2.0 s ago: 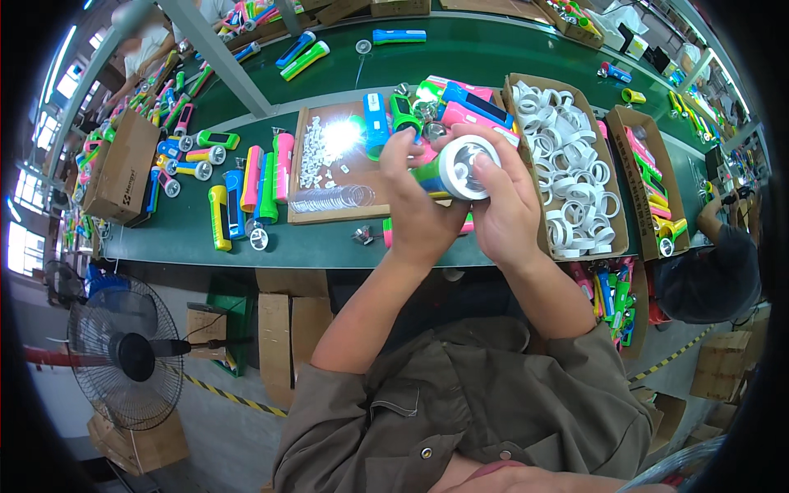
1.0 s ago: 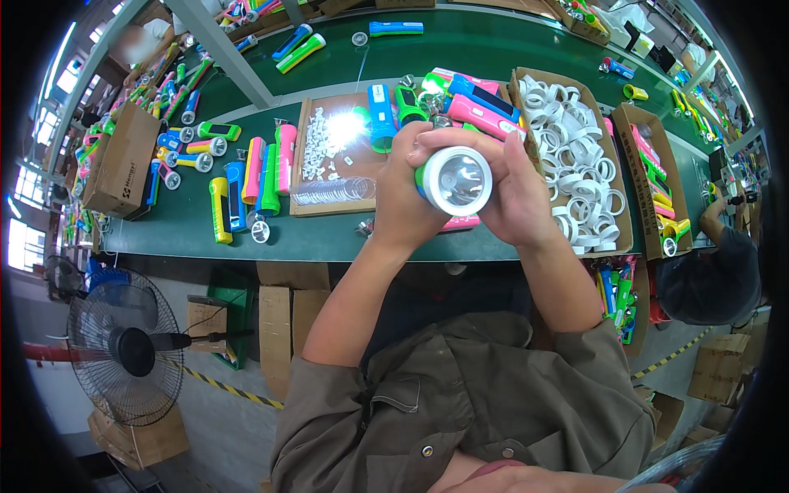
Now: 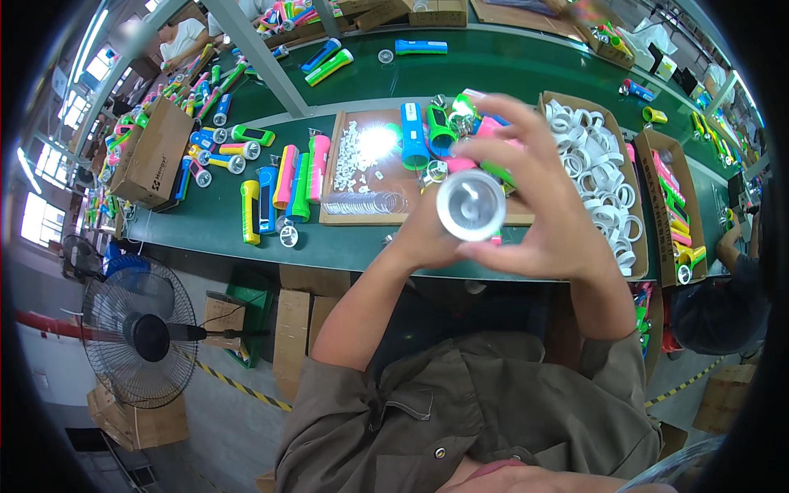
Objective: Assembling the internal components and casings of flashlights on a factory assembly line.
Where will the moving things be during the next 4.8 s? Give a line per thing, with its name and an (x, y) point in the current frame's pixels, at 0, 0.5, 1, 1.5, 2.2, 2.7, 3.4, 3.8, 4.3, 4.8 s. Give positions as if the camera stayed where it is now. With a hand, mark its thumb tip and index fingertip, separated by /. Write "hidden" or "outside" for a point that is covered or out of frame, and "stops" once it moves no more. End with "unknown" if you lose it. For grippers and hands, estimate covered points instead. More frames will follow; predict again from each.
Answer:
blue and green flashlight with white rim: (469, 206) (446, 217) (416, 63) (327, 72) stops
green and blue flashlight: (420, 47) (420, 47) (420, 47) (411, 49) (505, 272) (458, 360) (431, 366) (460, 370) (466, 354) (459, 367)
left hand: (491, 241)/(493, 195) (486, 223)/(478, 203) (460, 151)/(455, 110) (418, 119)/(419, 99) (442, 312)/(386, 211) (460, 377)/(471, 334) (449, 371)/(454, 319) (469, 377)/(452, 327) (480, 363)/(464, 346) (472, 381)/(459, 354)
right hand: (471, 232)/(464, 146) (448, 231)/(442, 220) (502, 30)/(500, 36) (417, 46)/(414, 33) (505, 292)/(494, 252) (542, 296)/(512, 273) (446, 425)/(390, 336) (447, 383)/(464, 301) (466, 365)/(485, 343) (462, 371)/(471, 360)

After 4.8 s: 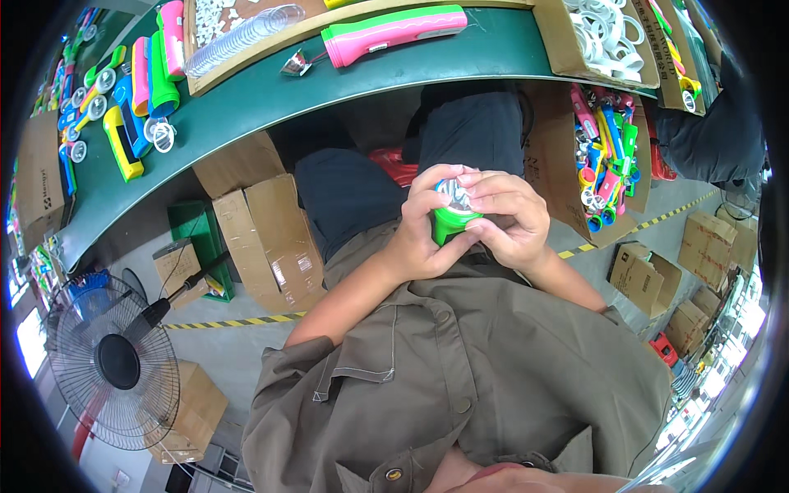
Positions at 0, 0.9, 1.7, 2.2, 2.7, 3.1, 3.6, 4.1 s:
green and blue flashlight: (454, 218) (458, 205) (450, 211) (417, 205) (435, 208) (452, 198) (460, 195) (458, 196)
clear round lens: hidden hidden hidden hidden outside (454, 11) (506, 12) (495, 17)
left hand: (478, 234)/(453, 199) (478, 223)/(466, 182) (477, 224)/(467, 180) (452, 205)/(431, 159) (465, 211)/(450, 158) (461, 213)/(454, 166) (467, 211)/(466, 166) (472, 216)/(463, 168)
right hand: (464, 224)/(473, 206) (487, 181)/(481, 173) (409, 27)/(408, 21) (293, 19)/(298, 2) outside outside (530, 5)/outside (521, 11)/outside

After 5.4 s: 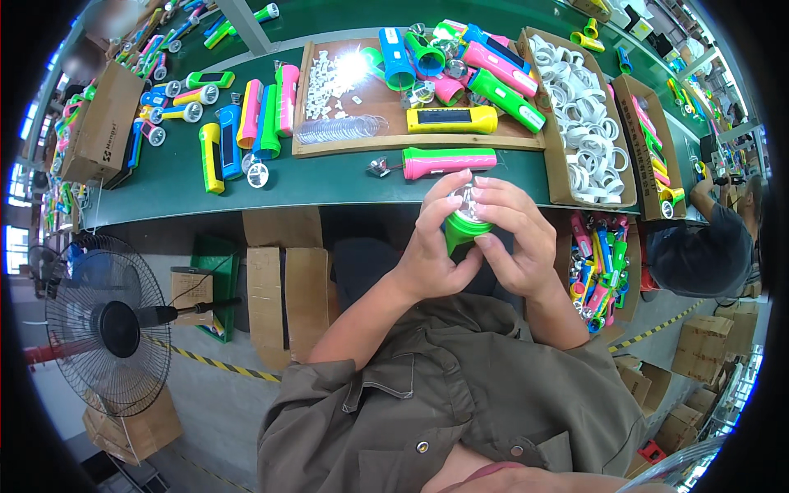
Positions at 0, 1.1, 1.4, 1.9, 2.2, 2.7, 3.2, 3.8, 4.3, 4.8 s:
green and blue flashlight: (462, 228) (477, 277) (471, 283) (486, 258) (487, 243) (506, 225) (493, 221) (514, 195) (504, 234) (519, 182)
clear round lens: (470, 200) (487, 262) (484, 264) (495, 247) (505, 232) (528, 193) (539, 182) (550, 170) hidden hidden
white plastic ring: hidden (577, 118) (589, 140) (508, 232) (503, 220) (522, 199) (523, 164) (546, 173) (545, 163) (542, 153)
left hand: (478, 243)/(459, 198) (478, 293)/(483, 256) (473, 306)/(479, 258) (498, 273)/(493, 239) (494, 255)/(491, 228) (519, 243)/(500, 179) (515, 232)/(514, 168) (513, 217)/(512, 152) (520, 256)/(532, 200) (512, 200)/(510, 133)
right hand: (478, 234)/(478, 208) (574, 137)/(573, 131) (596, 160)/(598, 154) (510, 261)/(508, 231) (486, 259)/(506, 222) (500, 247)/(522, 210) (516, 201)/(520, 155) (610, 99)/(539, 83) (552, 162)/(484, 164) (542, 100)/(490, 120)

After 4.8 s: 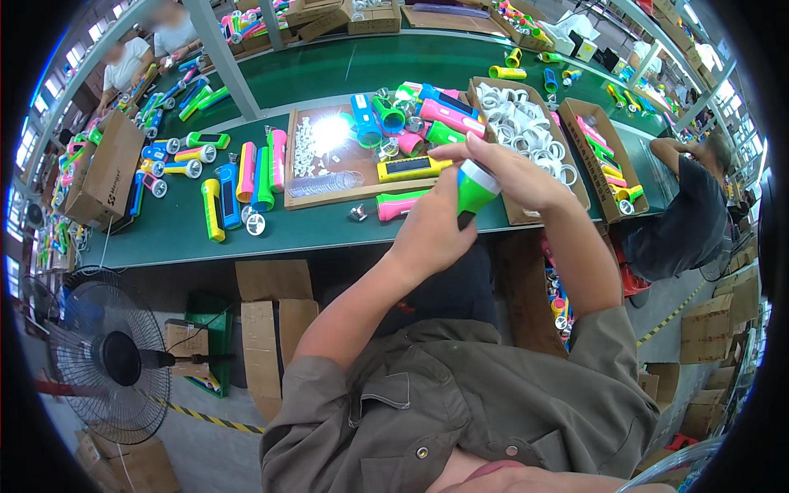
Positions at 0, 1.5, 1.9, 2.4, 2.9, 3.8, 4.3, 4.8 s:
green and blue flashlight: (466, 203) (454, 204) (456, 202) (456, 202) (449, 197) stops
white plastic ring: (481, 176) (461, 198) (463, 198) (463, 198) (453, 192) stops
left hand: (466, 220)/(454, 167) (485, 207)/(473, 172) (478, 204)/(460, 167) (478, 203)/(462, 166) (476, 208)/(460, 169) (470, 214)/(458, 177) stops
right hand: (469, 135)/(437, 160) (466, 188)/(442, 156) (506, 157)/(439, 161) (461, 190)/(435, 166) (459, 186)/(433, 162) (454, 195)/(431, 159) (454, 197)/(433, 163) (453, 187)/(435, 159)

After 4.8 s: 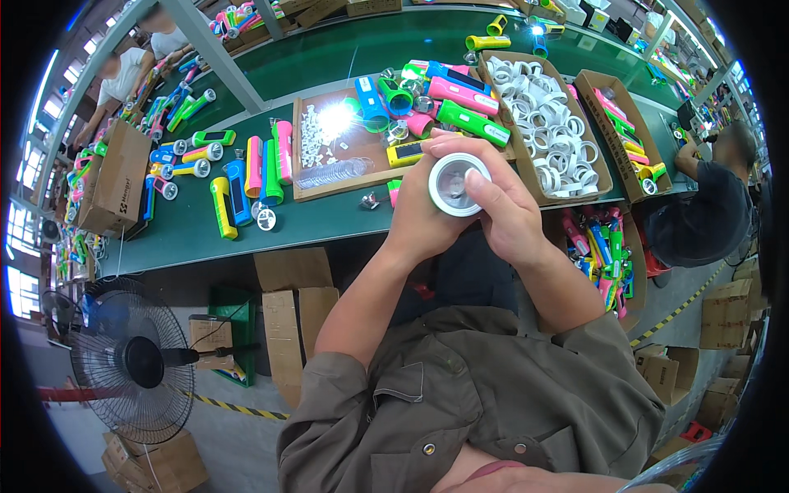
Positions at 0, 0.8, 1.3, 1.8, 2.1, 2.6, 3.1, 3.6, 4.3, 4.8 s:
green and blue flashlight: (457, 187) (460, 192) (461, 191) (460, 190) (459, 192) (459, 188) (459, 189) (459, 237) (455, 266) (449, 226)
white plastic ring: (460, 184) (465, 188) (466, 187) (465, 186) (464, 188) (464, 184) (465, 185) (470, 239) (480, 266) hidden
left hand: (487, 204)/(469, 160) (488, 203)/(472, 162) (494, 205)/(474, 159) (487, 205)/(472, 161) (485, 207)/(470, 161) (486, 205)/(469, 159) (485, 206)/(471, 161) (489, 233)/(485, 191) (472, 283)/(470, 227) (452, 245)/(434, 222)
right hand: (461, 178)/(440, 147) (465, 175)/(444, 156) (492, 164)/(451, 144) (469, 182)/(443, 151) (467, 189)/(437, 157) (457, 181)/(440, 153) (462, 179)/(443, 153) (451, 255)/(426, 208) (448, 250)/(438, 248) (442, 203)/(425, 199)

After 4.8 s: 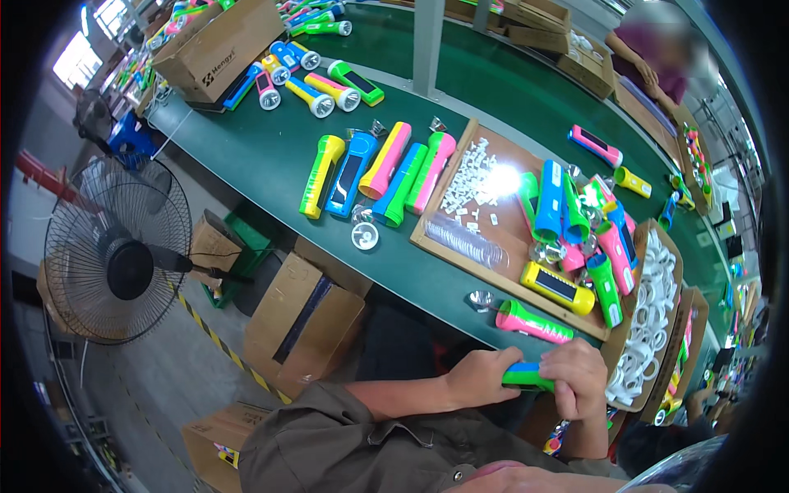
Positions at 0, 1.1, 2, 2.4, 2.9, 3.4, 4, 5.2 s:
green and blue flashlight: (528, 376) (531, 55) (531, 55) hidden hidden hidden hidden hidden
green and yellow flashlight: (632, 182) (632, 182) (494, 382) (487, 377) (489, 383) (472, 416) (469, 424) (484, 382)
left hand: (515, 388)/(517, 359) (444, 293)/(439, 286) (505, 438)/(553, 386) (511, 428)/(523, 388) (494, 427)/(508, 395) (486, 443)/(498, 409) (482, 447)/(501, 418) (486, 420)/(493, 398)
right hand: (552, 381)/(544, 369) (622, 151)/(613, 131) (532, 446)/(554, 398) (559, 387)/(575, 377) (554, 406)/(544, 383) (518, 386)/(485, 378) (496, 435)/(509, 428) (496, 251)/(498, 241)

